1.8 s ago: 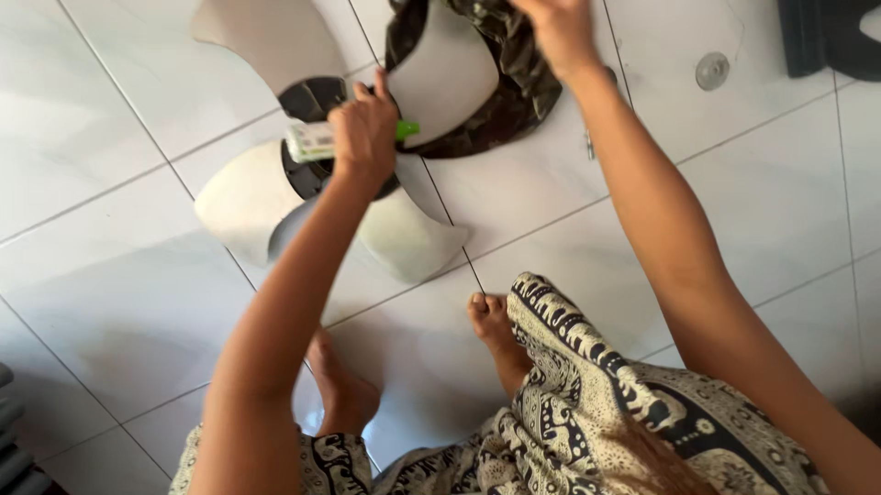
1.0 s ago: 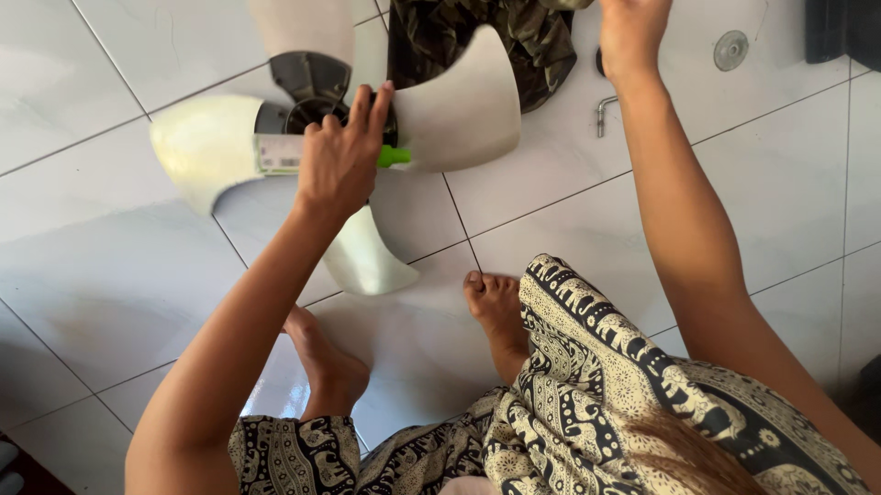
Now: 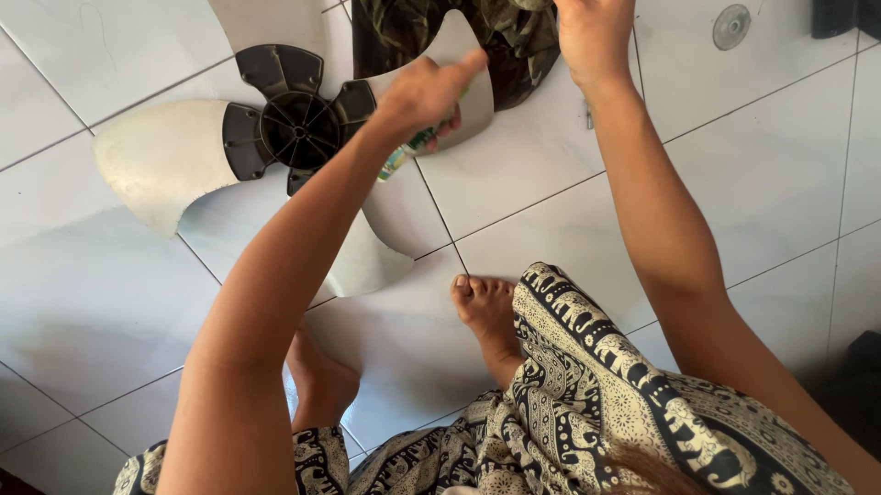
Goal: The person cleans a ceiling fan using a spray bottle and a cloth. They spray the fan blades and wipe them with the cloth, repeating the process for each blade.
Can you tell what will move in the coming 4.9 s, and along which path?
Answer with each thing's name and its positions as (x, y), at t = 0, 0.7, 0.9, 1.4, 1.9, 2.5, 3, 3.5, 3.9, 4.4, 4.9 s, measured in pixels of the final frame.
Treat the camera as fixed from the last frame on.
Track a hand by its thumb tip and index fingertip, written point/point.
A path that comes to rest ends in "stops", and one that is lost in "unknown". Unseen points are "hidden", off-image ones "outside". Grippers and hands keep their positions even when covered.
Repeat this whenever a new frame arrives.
four-blade fan rotor with black hub: (299, 129) (297, 134) (300, 131) (295, 135) (301, 141) (298, 122) (297, 137) (289, 130) (294, 131) (289, 121) (289, 111)
small spray bottle with green nozzle: (421, 135) (396, 168) (406, 160) (406, 163) (412, 170) (409, 156) (403, 164) (404, 155) (384, 139) (360, 120) (365, 110)
camouflage cloth: (475, 39) (456, 22) (458, 5) (456, 1) outside (450, 4) (434, 32) (461, 45) (458, 41) (510, 34) (444, 31)
left hand: (484, 54)/(454, 119) (463, 166)/(436, 92) (474, 167)/(440, 88) (471, 169)/(436, 90) (476, 172)/(446, 116) (469, 178)/(439, 105) (467, 170)/(434, 110) (461, 167)/(430, 116) (429, 146)/(420, 68) (420, 125)/(411, 30) (398, 94)/(401, 34)
right hand: outside/(574, 7) (448, 28)/(449, 26) (451, 45)/(449, 41) (444, 40)/(442, 36) (450, 19)/(455, 19) (458, 11)/(457, 6) (454, 39)/(450, 38) (486, 115)/(474, 112) (494, 85)/(488, 78) (538, 3)/(547, 11) (468, 63)/(466, 57)

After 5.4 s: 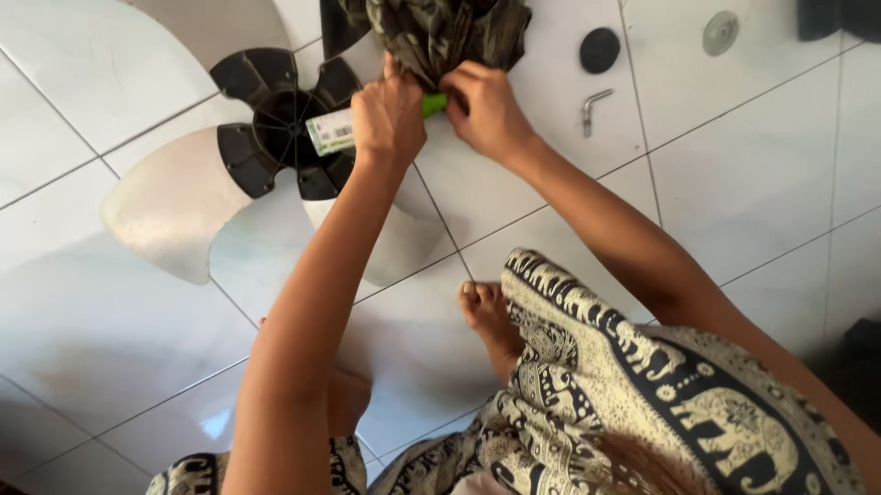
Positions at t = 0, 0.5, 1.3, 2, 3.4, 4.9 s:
four-blade fan rotor with black hub: (292, 127) (295, 124) (296, 124) (296, 124) (296, 124) (261, 121)
small spray bottle with green nozzle: (369, 122) (374, 119) (334, 193) (299, 267) (277, 259) (239, 213)
camouflage cloth: (443, 33) (453, 24) (457, 15) (461, 8) (459, 12) (490, 23)
left hand: (402, 111)/(398, 63) (404, 113)/(405, 65) (359, 155)/(331, 115) (294, 224)/(284, 222) (276, 214)/(263, 218) (244, 159)/(251, 192)
right hand: (454, 104)/(448, 90) (460, 87)/(452, 75) unknown

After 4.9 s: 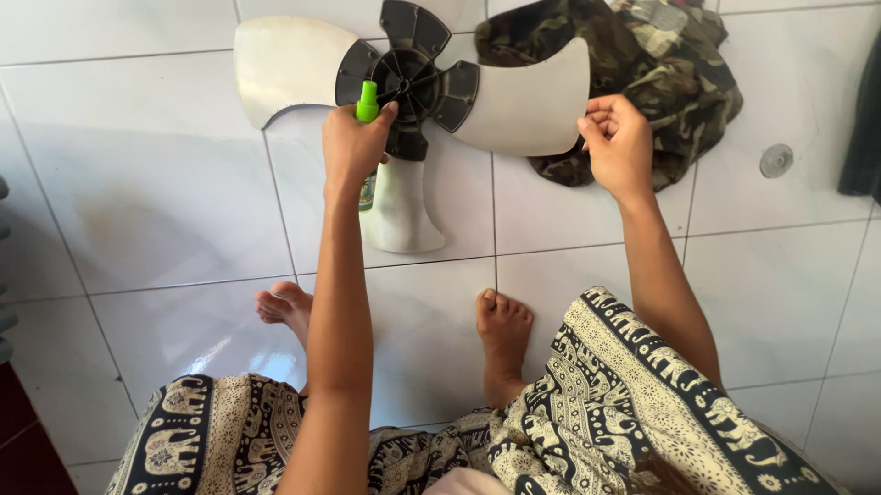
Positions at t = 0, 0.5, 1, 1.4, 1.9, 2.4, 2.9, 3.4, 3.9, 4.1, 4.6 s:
four-blade fan rotor with black hub: (406, 84) (452, 69) (452, 69) (452, 69) (460, 78) (459, 69) (462, 70) (461, 80) (456, 78) (456, 64) (455, 74)
small spray bottle with green nozzle: (366, 146) (463, 159) (540, 166) (515, 123) (453, 122) (451, 109) (454, 105) (455, 115) (445, 105) (443, 92) (446, 97)
camouflage cloth: (640, 83) (652, 118) (652, 118) (637, 117) (606, 107) (606, 101) (607, 109) (607, 117) (601, 124) (593, 125) (605, 112)
left hand: (396, 103)/(383, 134) (515, 110)/(491, 154) (603, 117)/(564, 165) (574, 104)/(526, 129) (490, 123)/(514, 66) (489, 114)/(513, 62) (499, 123)/(518, 67) (497, 131)/(518, 70) (482, 104)/(520, 65) stops
right hand: (579, 120)/(582, 110) (676, 143)/(731, 111) (679, 139)/(729, 113) (673, 92)/(687, 95) (559, 123)/(547, 101) (553, 124)/(548, 95) (561, 104)/(548, 70) (556, 127)/(542, 93) (534, 161)/(523, 131) (528, 159)/(519, 129) (544, 149)/(532, 117)

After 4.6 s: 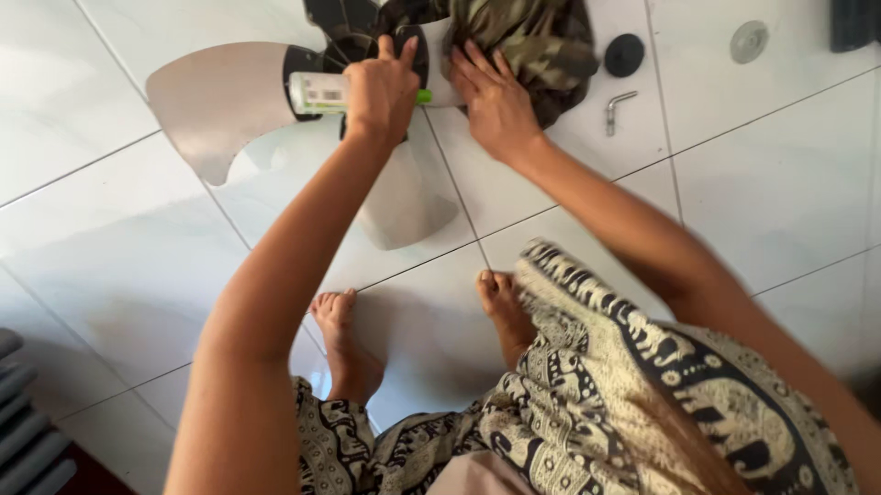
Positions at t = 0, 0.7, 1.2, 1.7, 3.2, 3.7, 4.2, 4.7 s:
four-blade fan rotor with black hub: (355, 66) (356, 71) (365, 85) (361, 69) (363, 87) (360, 84) (368, 71) (364, 80)
small spray bottle with green nozzle: (352, 94) (354, 97) (376, 113) (483, 69) (452, 109) (460, 122) (446, 128) (446, 132)
camouflage cloth: (523, 48) (518, 30) (563, 32) (566, 19) (558, 21) (564, 20) stops
left hand: (388, 89)/(407, 34) (389, 91)/(407, 46) (473, 95)/(431, 51) outside/(520, 45) (480, 87)/(494, 33) (485, 94)/(493, 46) (477, 113)/(474, 102) (471, 111)/(470, 109)
right hand: (469, 111)/(444, 83) (479, 66)/(470, 51) outside outside (514, 10)/(512, 10) outside outside unknown

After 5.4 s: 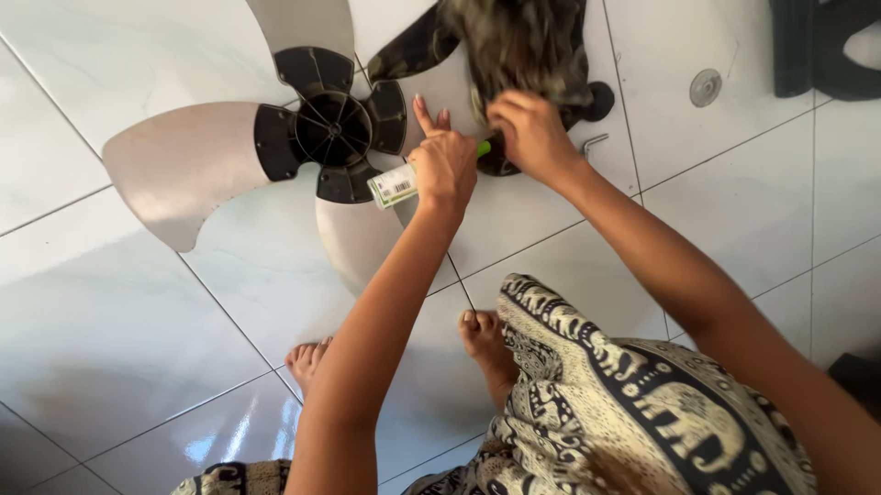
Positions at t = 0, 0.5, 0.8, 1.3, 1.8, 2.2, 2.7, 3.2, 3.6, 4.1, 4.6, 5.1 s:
four-blade fan rotor with black hub: (333, 129) (327, 127) (327, 135) (331, 129) (335, 126) (338, 137) (349, 137) (332, 116) (327, 120) (344, 121) (344, 136) (340, 137)
small spray bottle with green nozzle: (423, 173) (414, 174) (413, 173) (409, 175) (408, 174) (335, 168) (356, 165) (337, 142) (334, 137) (346, 135) (373, 136) (363, 132)
camouflage cloth: (523, 58) (530, 74) (524, 77) (514, 79) (510, 78) (529, 99) (514, 84) (502, 81) (492, 81) (534, 64) (537, 64) (509, 3)
left hand: (442, 152)/(434, 121) (438, 153)/(435, 122) (434, 149)/(431, 110) (429, 164)/(431, 130) (437, 159)/(432, 127) (393, 156)/(363, 80) (379, 141)/(374, 82) (374, 123)/(366, 75) (368, 107)/(366, 109) (377, 120)/(371, 101) (380, 110)/(378, 85) (387, 112)/(379, 92)
right hand: (498, 100)/(496, 101) (516, 106)/(507, 105) (505, 114)/(502, 115) (491, 114)/(482, 112) (482, 113)/(474, 108) (476, 82)/(479, 80) (434, 121)/(428, 121) (434, 105)/(425, 104) (426, 137)/(419, 132) (443, 47)/(451, 49) (443, 57)/(442, 55) (449, 41)/(436, 37)

